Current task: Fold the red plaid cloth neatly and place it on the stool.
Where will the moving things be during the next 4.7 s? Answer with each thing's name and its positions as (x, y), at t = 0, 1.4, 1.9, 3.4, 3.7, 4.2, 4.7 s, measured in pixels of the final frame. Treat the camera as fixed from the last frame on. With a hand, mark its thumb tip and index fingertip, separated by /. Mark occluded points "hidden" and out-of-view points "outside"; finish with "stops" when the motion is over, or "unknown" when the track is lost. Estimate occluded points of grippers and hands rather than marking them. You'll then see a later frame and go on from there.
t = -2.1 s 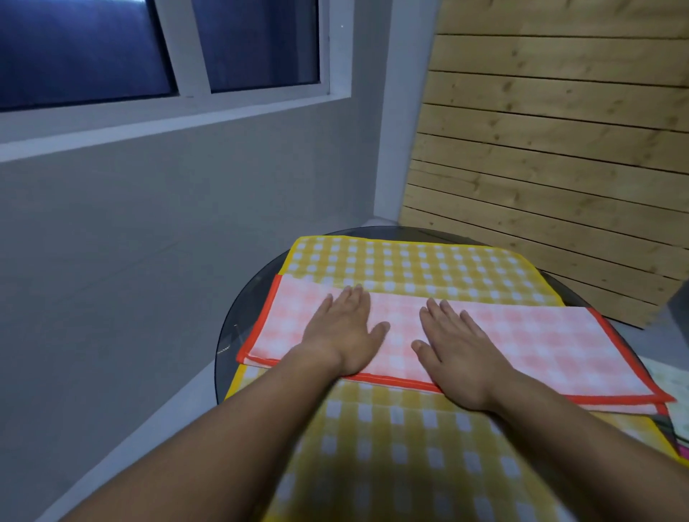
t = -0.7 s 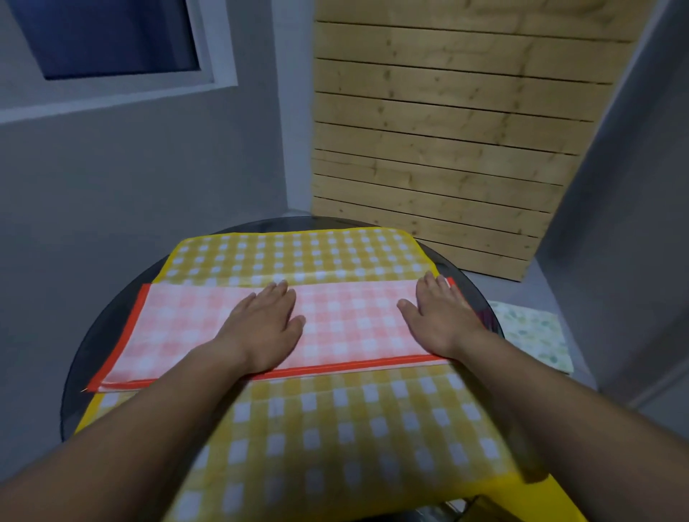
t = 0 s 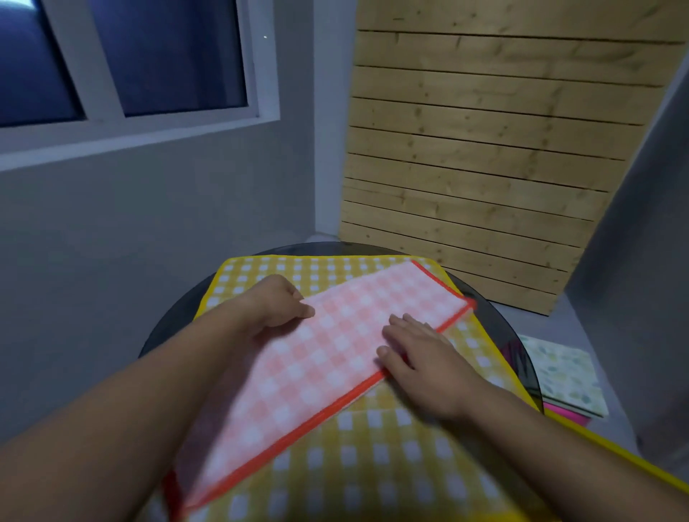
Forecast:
red plaid cloth: (328, 350) (316, 369) (314, 378) (323, 326) stops
left hand: (311, 312)/(289, 310) outside outside (303, 274)/(281, 267) (296, 335)/(262, 310) (283, 344)/(278, 350) (304, 342)/(295, 306)
right hand: (380, 346)/(383, 343) outside outside (358, 321)/(355, 327) (357, 328)/(365, 321) (363, 342)/(362, 326) (341, 334)/(345, 310)

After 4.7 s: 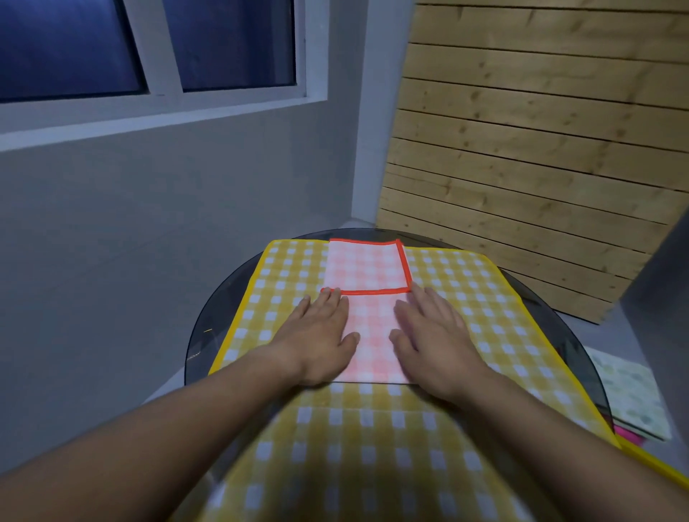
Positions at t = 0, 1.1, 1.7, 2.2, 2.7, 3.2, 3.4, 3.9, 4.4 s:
red plaid cloth: (370, 310) (373, 314) (374, 304) (395, 324) (379, 312) (375, 324) stops
left hand: (354, 329)/(344, 291) (364, 388)/(360, 370) (357, 357)/(360, 338) (357, 296)/(364, 297) (340, 329)/(331, 314) (343, 333)/(326, 319) (354, 341)/(331, 344) (371, 315)/(368, 285) (368, 322)/(353, 288)
right hand: (394, 324)/(397, 299) (402, 394)/(401, 384) (425, 343)/(426, 355) (439, 349)/(431, 329) (427, 326)/(426, 309) (414, 338)/(418, 316) (416, 342)/(418, 336) (378, 316)/(381, 289) (393, 320)/(399, 290)

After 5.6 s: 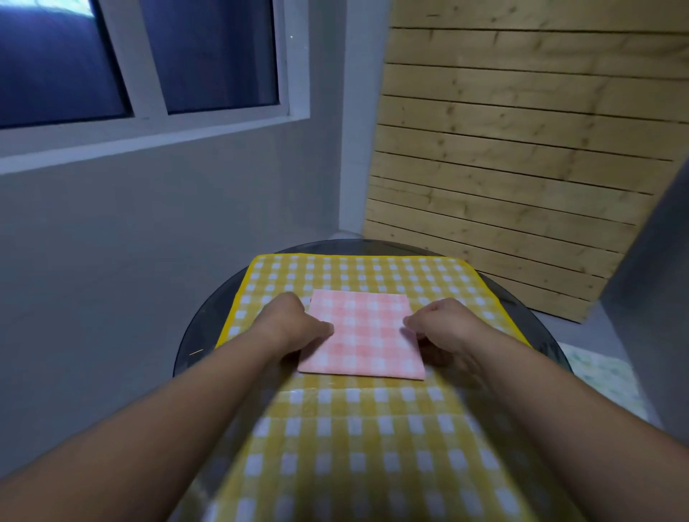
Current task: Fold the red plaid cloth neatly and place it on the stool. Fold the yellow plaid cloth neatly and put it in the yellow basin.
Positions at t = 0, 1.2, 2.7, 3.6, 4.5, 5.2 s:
red plaid cloth: (362, 332) (659, 334) (629, 380) (606, 377) stops
yellow plaid cloth: (362, 387) (362, 387) (362, 387) (362, 387) (375, 359) (379, 322)
left hand: (331, 326)/(305, 321) (624, 327)/(601, 313) (627, 343)/(579, 331) (364, 482)/(358, 472) outside/(353, 519) (368, 338)/(352, 338)
right hand: (406, 325)/(409, 327) outside (680, 368)/(679, 379) (376, 503)/(375, 486) (364, 505)/(370, 515) (432, 370)/(444, 374)

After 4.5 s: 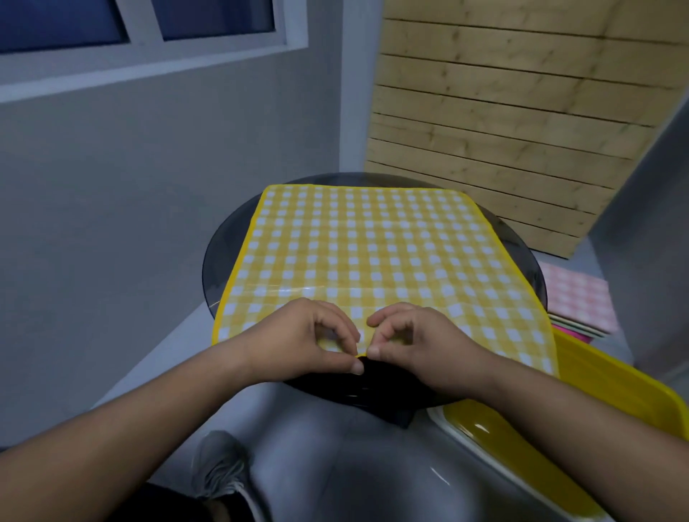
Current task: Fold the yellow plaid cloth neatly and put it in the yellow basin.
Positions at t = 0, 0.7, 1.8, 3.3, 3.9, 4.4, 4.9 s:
yellow plaid cloth: (374, 258) (377, 235) (367, 249) (369, 237) (371, 233) stops
left hand: (362, 368)/(355, 359) (367, 229)/(354, 230) (346, 218)/(339, 227) (364, 263)/(364, 242) (361, 252)/(351, 223) (362, 244)/(353, 218) (366, 256)/(369, 238)
right hand: (364, 353)/(369, 357) (419, 253)/(428, 255) (414, 221)/(421, 228) (369, 270)/(367, 253) (376, 245)/(386, 229) (379, 238)/(387, 221) (379, 239)/(383, 222)

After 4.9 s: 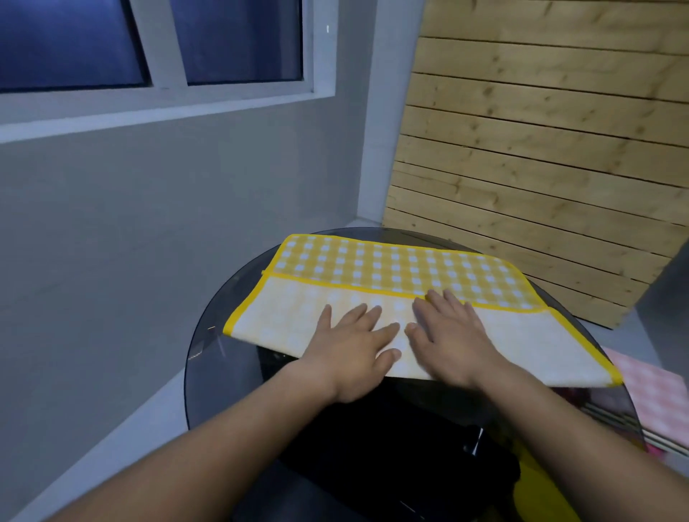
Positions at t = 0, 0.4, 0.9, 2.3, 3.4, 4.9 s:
yellow plaid cloth: (401, 305) (397, 305) (397, 305) (397, 305) (389, 304) (413, 341)
left hand: (394, 346)/(397, 318) (358, 332)/(363, 305) (299, 322)/(288, 289) (399, 320)/(386, 312) (397, 320)/(387, 297) (389, 377)/(387, 335)
right hand: (409, 322)/(414, 297) (405, 339)/(403, 312) (405, 340)/(402, 312) (482, 280)/(481, 274) (423, 243)/(428, 245) (457, 393)/(460, 402)

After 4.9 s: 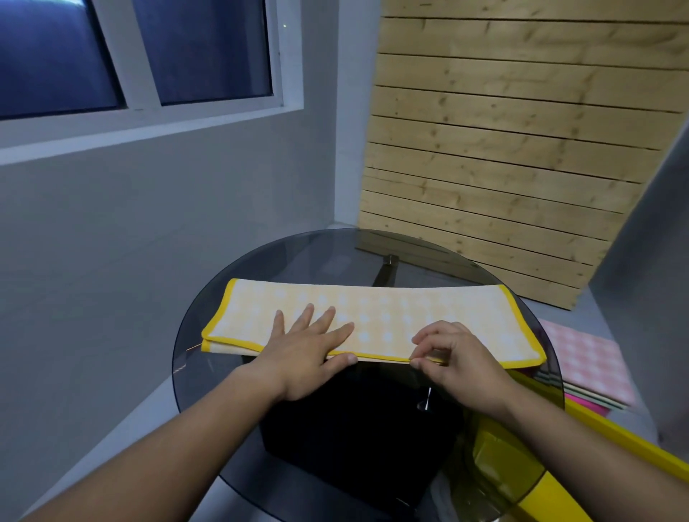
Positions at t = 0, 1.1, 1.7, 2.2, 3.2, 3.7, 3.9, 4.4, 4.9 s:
yellow plaid cloth: (371, 321) (361, 323) (361, 323) (361, 323) (366, 329) (371, 352) (372, 367) (366, 372) (368, 387)
left hand: (353, 353)/(352, 320) (326, 315)/(323, 301) (282, 303)/(253, 285) (325, 290)/(332, 261) (346, 315)/(354, 299) (367, 366)/(335, 333) (356, 398)/(334, 379) (363, 493)/(360, 419) outside
right hand: (411, 362)/(411, 367) (350, 311)/(356, 285) (353, 309)/(355, 285) (353, 310)/(357, 285) (418, 316)/(418, 298) (403, 397)/(396, 365) (416, 400)/(410, 357) outside/(397, 510) outside

